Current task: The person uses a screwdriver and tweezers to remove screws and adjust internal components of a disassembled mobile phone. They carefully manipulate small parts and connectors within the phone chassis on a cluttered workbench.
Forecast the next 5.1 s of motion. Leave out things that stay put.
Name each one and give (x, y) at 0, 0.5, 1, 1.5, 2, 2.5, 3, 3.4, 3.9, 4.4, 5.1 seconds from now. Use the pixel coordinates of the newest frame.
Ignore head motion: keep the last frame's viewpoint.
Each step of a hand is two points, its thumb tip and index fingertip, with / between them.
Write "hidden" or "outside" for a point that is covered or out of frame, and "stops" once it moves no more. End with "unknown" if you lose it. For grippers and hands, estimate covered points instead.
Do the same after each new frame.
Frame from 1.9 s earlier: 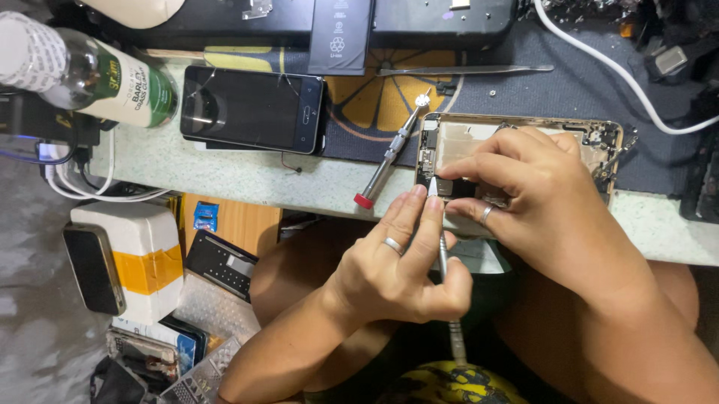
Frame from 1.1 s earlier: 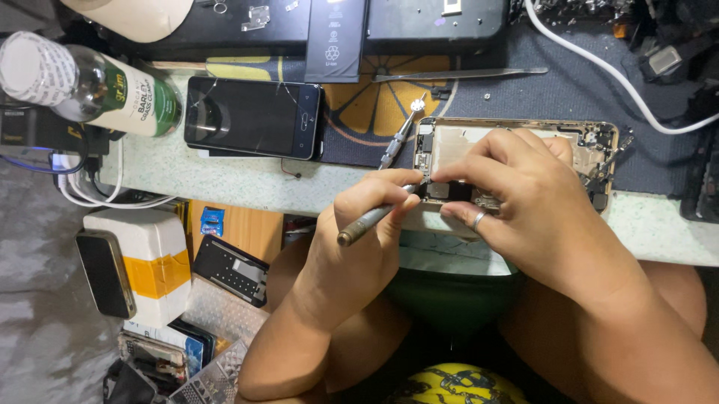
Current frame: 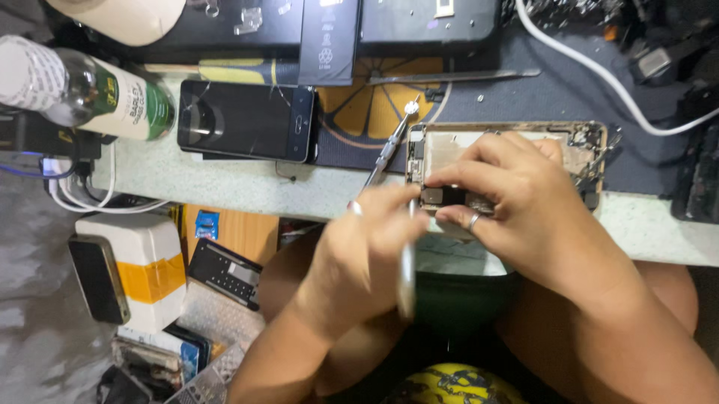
silver metal craft knife: (408, 256) (383, 277) (378, 278) (371, 271) (374, 274) (362, 262) (370, 268) (371, 265) (355, 248) (348, 237) (347, 244)
left hand: (411, 226)/(414, 212) (403, 236)/(390, 248) (398, 234)/(384, 248) (398, 246)/(379, 245) (403, 236)/(380, 246) (398, 232)/(372, 230) (401, 232)/(377, 239) (405, 231)/(381, 234) (397, 219)/(370, 219) (387, 213)/(364, 213) (398, 223)/(367, 218)
right hand: (438, 219)/(432, 185) (439, 222)/(432, 187) (437, 220)/(431, 184) (444, 224)/(437, 187) stops

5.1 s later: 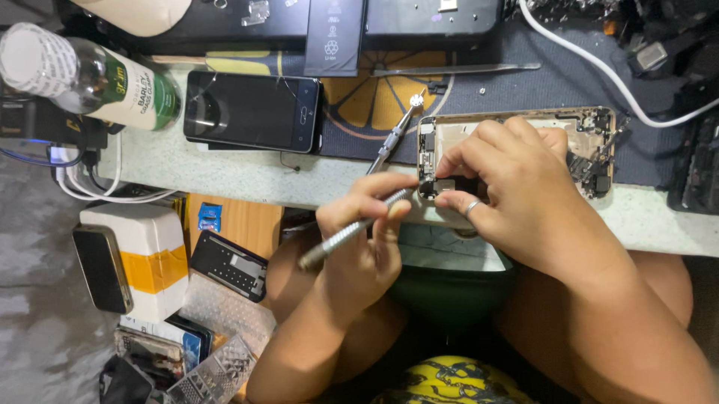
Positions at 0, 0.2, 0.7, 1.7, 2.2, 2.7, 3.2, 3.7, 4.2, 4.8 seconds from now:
silver metal craft knife: (356, 228) (364, 204) (387, 191) (429, 264) (424, 262) (423, 266) (418, 269) stops
open gold phone chassis: (516, 154) (516, 155) (516, 155) (524, 154) (523, 158) (524, 165) stops
left hand: (406, 209)/(377, 203) (411, 194)/(386, 185) (418, 195)/(406, 181) (447, 225)/(436, 246) (444, 222)/(429, 243) (442, 227)/(425, 241) (443, 230)/(424, 242) (434, 232)/(419, 245) stops
right hand: (443, 202)/(448, 176) (441, 202)/(449, 176) (441, 203)/(449, 179) (451, 190)/(447, 176) (447, 177)/(451, 172) (448, 184)/(455, 178) (448, 193)/(453, 181) (449, 190)/(450, 180) (446, 191)/(448, 175) (465, 172)/(470, 163)

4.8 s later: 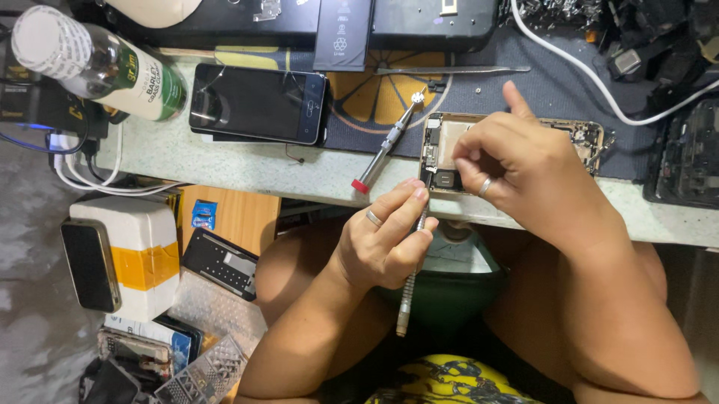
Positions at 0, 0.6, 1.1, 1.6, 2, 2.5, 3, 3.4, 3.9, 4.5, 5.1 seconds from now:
silver metal craft knife: (415, 256) (408, 254) (400, 256) (403, 256) (403, 256) (404, 255) (403, 255) (402, 254) (396, 258) (392, 253) (374, 230)
left hand: (436, 216)/(421, 226) (429, 217)/(414, 227) (419, 222)/(405, 230) (422, 221)/(409, 229) (422, 222)/(408, 228) (423, 221)/(410, 229) (422, 222)/(408, 228) (421, 223)/(410, 229) (419, 224)/(407, 227) (425, 225)/(408, 224) (416, 212)/(397, 205)
right hand: (461, 164)/(466, 154) (440, 178)/(440, 164) (435, 173)/(438, 166) (434, 177)/(443, 168) (439, 179)/(449, 171) (446, 172)/(454, 163) (438, 177)/(442, 164) (444, 173)/(450, 162) (463, 190)/(468, 169) (467, 180)/(466, 156) (458, 182)/(462, 163)

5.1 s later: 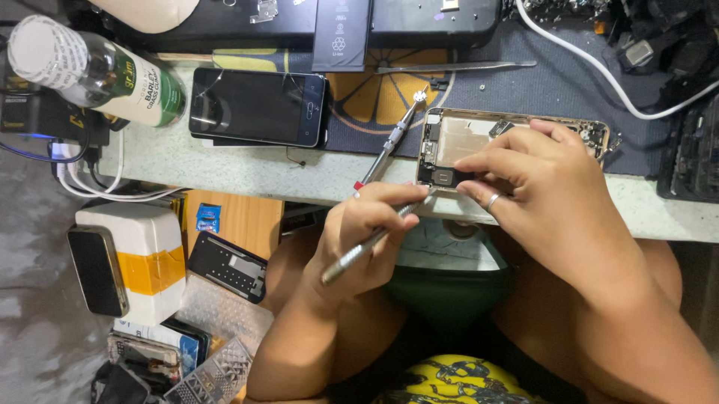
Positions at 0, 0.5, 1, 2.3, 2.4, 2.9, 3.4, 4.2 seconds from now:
silver metal craft knife: (374, 239) (406, 258) (400, 261) (385, 257) (387, 257) (386, 258) (341, 260) (364, 98)
small black speaker module with wire: (452, 177) (452, 176) (452, 177) (446, 163) (447, 168) (452, 182) (457, 183) (463, 181)
left hand: (417, 219)/(397, 213) (438, 230)/(418, 234) (433, 226)/(409, 237) (420, 222)/(395, 230) (423, 223)/(397, 231) (422, 221)/(397, 231) (379, 213)/(362, 225) (331, 164)/(347, 109)
right hand: (461, 186)/(465, 166) (457, 193)/(459, 166) (457, 189)/(460, 168) (465, 168)/(465, 157) (465, 177)/(463, 161) (476, 206)/(456, 187) (475, 210)/(458, 189) (474, 202)/(437, 175)

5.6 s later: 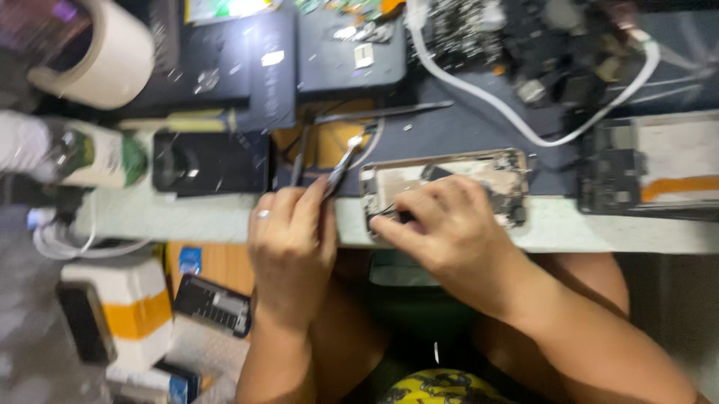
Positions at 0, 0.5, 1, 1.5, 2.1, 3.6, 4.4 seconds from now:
red-capped precision screwdriver: (335, 177) (290, 188) (311, 179) (325, 218) (330, 231) (336, 214) (340, 211)
open gold phone chassis: (445, 195) (433, 195) (425, 202) (431, 200) stops
small black speaker module with wire: (402, 217) (389, 217) (382, 228) (386, 228) (384, 227) (383, 225) hidden
left hand: (328, 201)/(325, 177) (293, 187)/(255, 170) (313, 179)/(269, 161) (329, 220)/(279, 196) (338, 213)/(306, 200) (344, 207)/(311, 190) (336, 211)/(319, 190)
right hand: (412, 234)/(379, 219) (407, 241)/(385, 225) (397, 233)/(385, 208) (417, 238)/(380, 223) stops

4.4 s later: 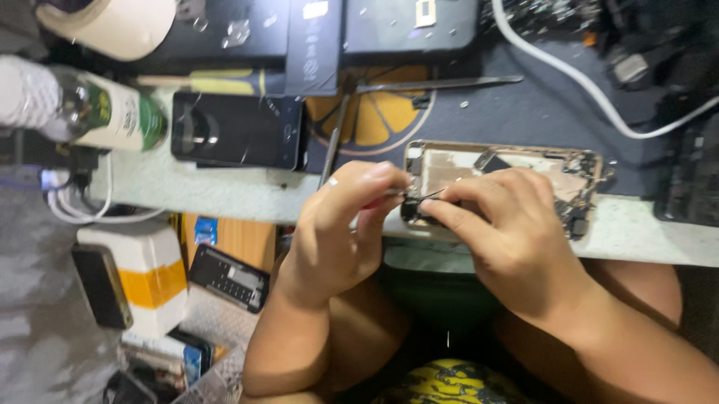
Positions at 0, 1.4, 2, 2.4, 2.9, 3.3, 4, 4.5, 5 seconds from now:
red-capped precision screwdriver: (388, 193) (375, 201) (383, 206) (389, 206) (395, 205) (386, 199) (374, 199) (329, 199) (305, 216)
open gold phone chassis: (501, 190) (498, 190) (497, 192) (500, 190) (500, 186) (499, 188) (500, 188) (492, 195) (481, 199)
small black speaker module with wire: hidden hidden hidden hidden (444, 208) (446, 208) (446, 207) (436, 221) (431, 230)
left hand: (386, 194)/(377, 172) (391, 200)/(360, 179) (401, 201)/(378, 182) (413, 199)/(394, 187) (415, 218)/(408, 201) (399, 202)/(376, 173) (403, 203)/(366, 175) (362, 200)/(286, 177) (345, 215)/(265, 198)
right hand: (468, 226)/(430, 203) (469, 228)/(426, 206) (470, 229)/(428, 207) (466, 229)/(428, 206) (456, 231)/(429, 196) (456, 230)/(427, 200) (454, 228)/(428, 198) (462, 253)/(421, 216) (456, 261)/(416, 220)

